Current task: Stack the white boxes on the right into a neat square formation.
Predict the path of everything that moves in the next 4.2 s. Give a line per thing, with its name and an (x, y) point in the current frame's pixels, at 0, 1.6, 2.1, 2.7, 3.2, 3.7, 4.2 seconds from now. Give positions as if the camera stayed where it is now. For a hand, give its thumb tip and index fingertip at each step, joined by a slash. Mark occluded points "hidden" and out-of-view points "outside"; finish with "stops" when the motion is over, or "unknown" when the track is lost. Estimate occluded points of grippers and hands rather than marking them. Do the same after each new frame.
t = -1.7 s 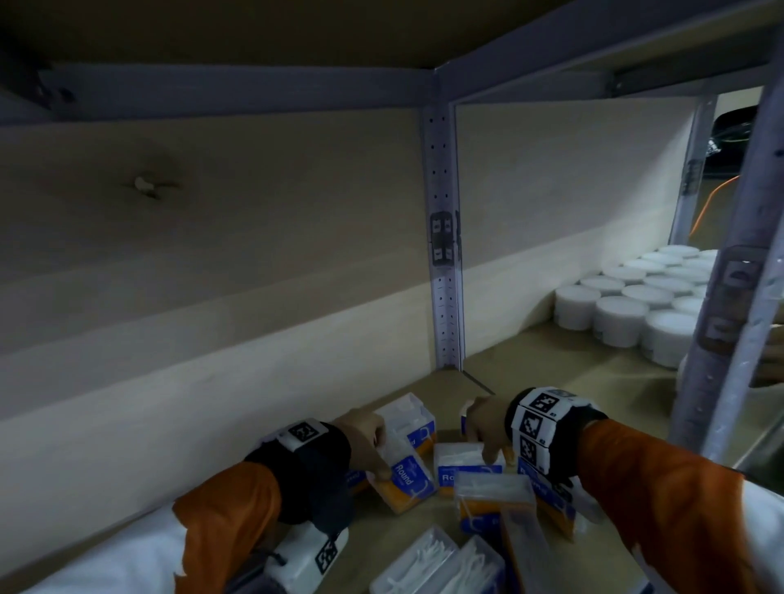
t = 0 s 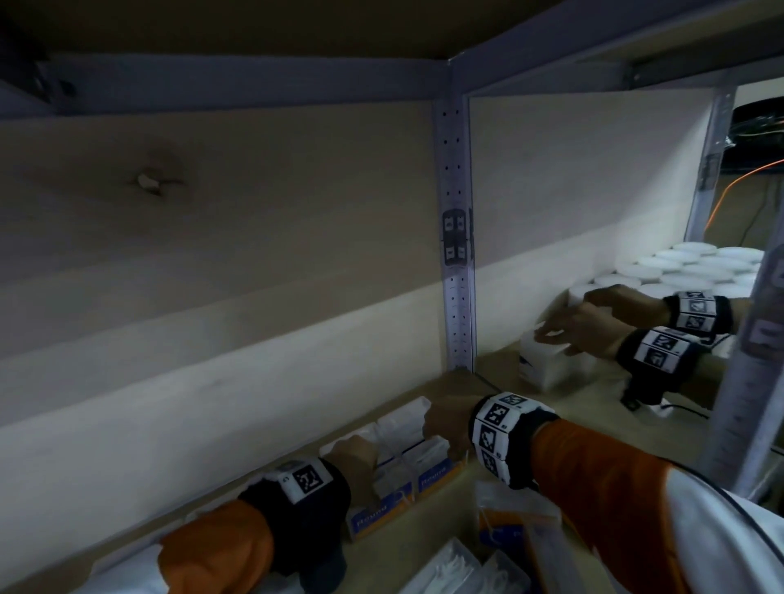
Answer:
clear floss pick box with blue-orange label: (379, 500) (380, 481) (380, 481) hidden hidden hidden hidden
clear floss pick box with blue-orange label: (441, 572) (431, 592) (428, 589) (407, 542) (394, 524) stops
clear floss pick box with blue-orange label: hidden (504, 436) (500, 430) (467, 463) (444, 485) stops
left hand: (367, 494)/(362, 468) (442, 590)/(423, 557) (427, 585)/(415, 554) (410, 549)/(406, 512) (395, 534)/(386, 503) (395, 523)/(381, 500) (390, 509)/(383, 478)
right hand: (559, 346)/(524, 320) (531, 389)/(502, 372) (524, 418)/(500, 394) (483, 448)/(463, 430) (468, 465)/(431, 442) (469, 466)/(433, 447) (466, 458)/(434, 437)

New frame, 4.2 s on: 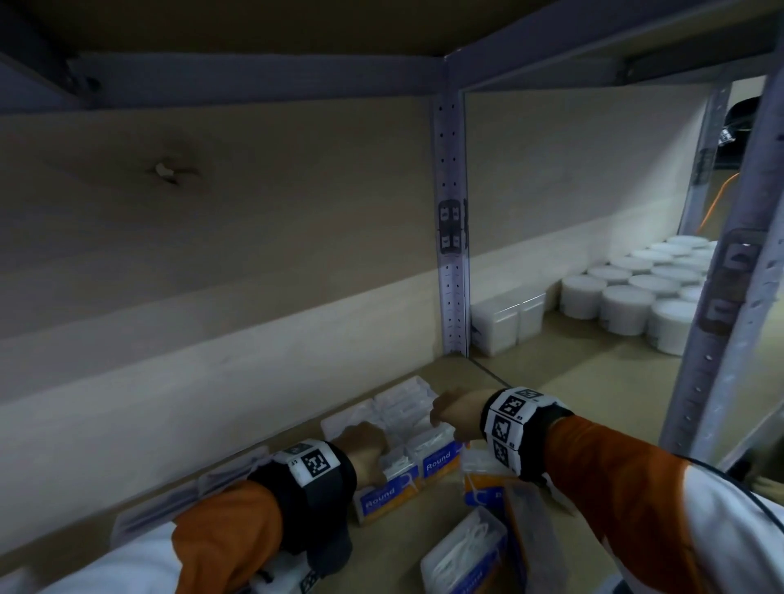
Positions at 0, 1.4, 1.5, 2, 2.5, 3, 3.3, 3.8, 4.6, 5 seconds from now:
clear floss pick box with blue-orange label: (464, 555) (437, 554) (430, 553) (427, 548) (427, 550) (424, 543) (428, 536) (418, 505) (408, 497) (410, 497)
clear floss pick box with blue-orange label: (488, 478) (486, 488) (485, 488) (472, 470) (470, 484) (482, 489) (482, 486) (472, 478) (462, 473) (461, 472)
left hand: (384, 473)/(379, 448) (443, 563)/(426, 525) (430, 561)/(413, 525) (422, 561)/(400, 532) (423, 555)/(409, 519) (413, 554)/(402, 520) (410, 543)/(408, 509) (411, 515)/(400, 483) (389, 503)/(390, 472) (387, 502)/(388, 470)
right hand: (456, 429)/(427, 412) (478, 474)/(455, 437) (479, 475)/(450, 437) (477, 458)/(452, 420) (500, 468)/(479, 438) (506, 467)/(481, 440) (500, 464)/(474, 437) (489, 460)/(460, 432) (480, 455)/(451, 430) (478, 453)/(447, 428)

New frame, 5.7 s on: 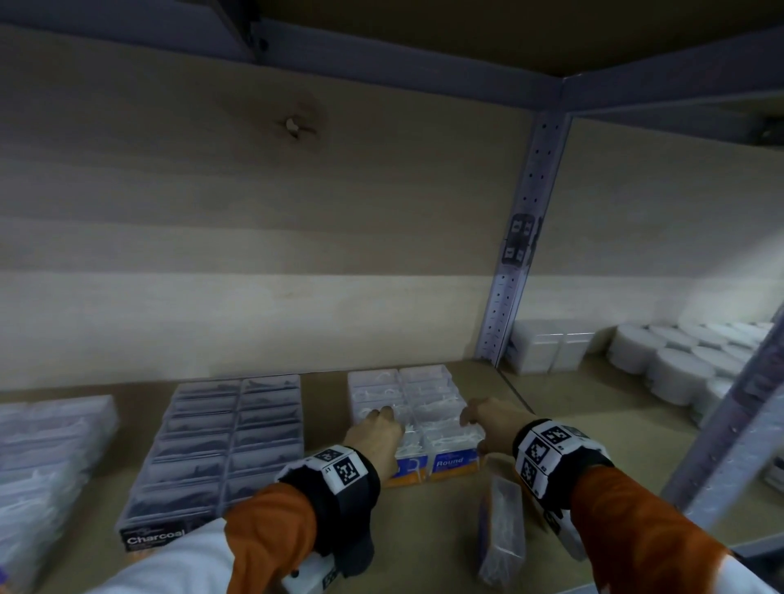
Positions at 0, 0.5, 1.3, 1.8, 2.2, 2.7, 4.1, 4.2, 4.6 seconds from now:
left hand: (387, 453)/(397, 427) (421, 473)/(393, 383) (416, 473)/(390, 389) (418, 472)/(395, 387) stops
right hand: (474, 444)/(456, 415) (463, 461)/(435, 382) (453, 441)/(434, 383) (456, 434)/(437, 382) (456, 441)/(437, 381) (453, 438)/(435, 377) (455, 454)/(437, 384) (459, 457)/(435, 384) (455, 454)/(432, 380)

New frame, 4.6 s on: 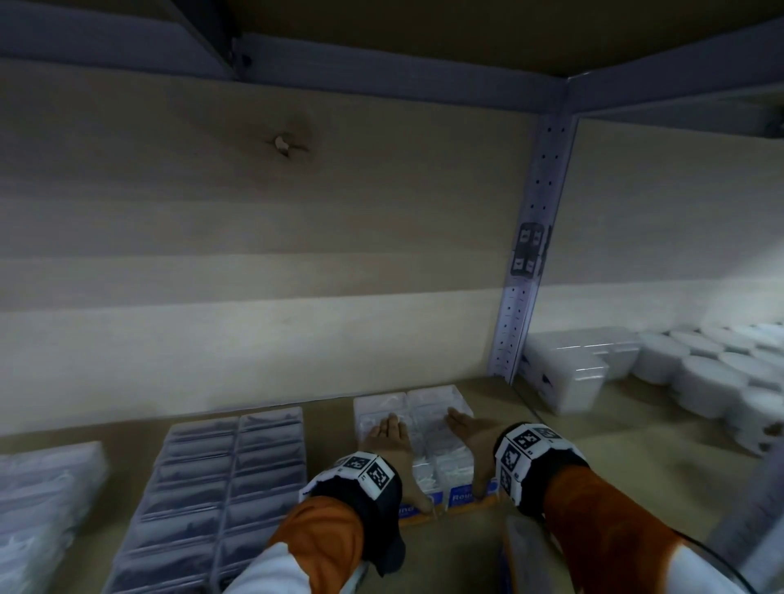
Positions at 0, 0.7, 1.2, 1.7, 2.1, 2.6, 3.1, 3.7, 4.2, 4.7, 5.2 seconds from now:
clear floss pick box with blue-orange label: (467, 483) (466, 484) (467, 485) (486, 492) stops
clear floss pick box with blue-orange label: (527, 557) (527, 557) (527, 557) (527, 557) (527, 557) (518, 566) (521, 579) (521, 559) (531, 545) (500, 538) (462, 544)
clear floss pick box with blue-orange label: hidden hidden hidden (575, 527) (577, 525) (579, 537) (588, 547) (593, 553) (597, 557) (586, 547) (588, 546)
left hand: (427, 506)/(402, 414) (428, 508)/(401, 414) (430, 509)/(401, 414) (476, 493)/(460, 463) (529, 527)/(500, 507) (519, 521)/(507, 499) (515, 578)/(569, 570) (546, 567)/(561, 525) (533, 552)/(526, 505) (487, 564)/(485, 521) (454, 580)/(452, 518)
right hand: (472, 489)/(443, 405) (472, 492)/(442, 407) (471, 488)/(443, 405) (522, 482)/(516, 444) (569, 506)/(568, 463) (583, 525)/(589, 484) (598, 542)/(597, 500) (597, 540)/(593, 496) stops

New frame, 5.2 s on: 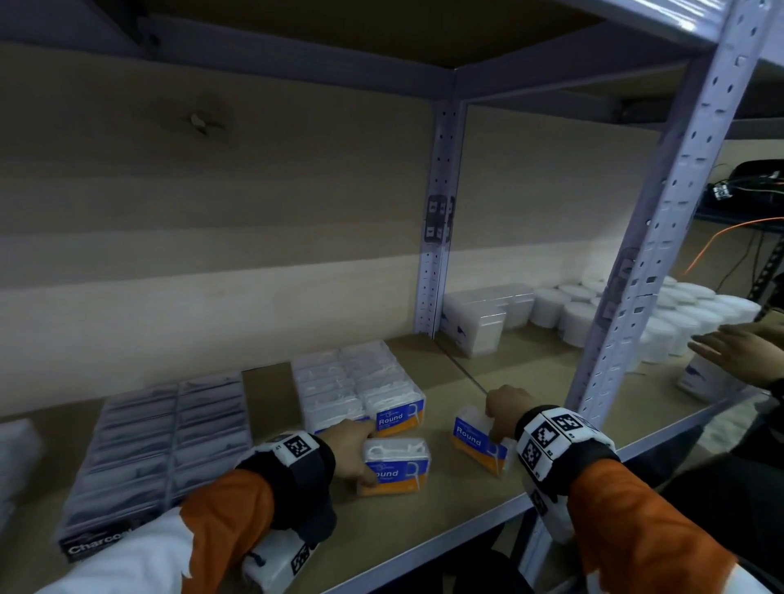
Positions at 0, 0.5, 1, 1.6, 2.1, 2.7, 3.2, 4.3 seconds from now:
clear floss pick box with blue-orange label: (393, 467) (392, 469) (382, 462) (360, 443) (358, 443) stops
clear floss pick box with blue-orange label: (483, 441) (482, 441) (458, 432) (409, 428) stops
left hand: (379, 479)/(379, 438) (388, 473)/(384, 436) (381, 458)/(379, 430) (361, 443)/(355, 416) (357, 441)/(352, 419) (349, 441)/(346, 397) (344, 442)/(343, 399) (341, 446)/(337, 413)
right hand: (488, 433)/(488, 404) (485, 434)/(490, 406) (467, 424)/(455, 398) (429, 417)/(402, 395) (426, 424)/(416, 424) (412, 425)/(395, 377) (409, 426)/(392, 379) (410, 432)/(397, 387)

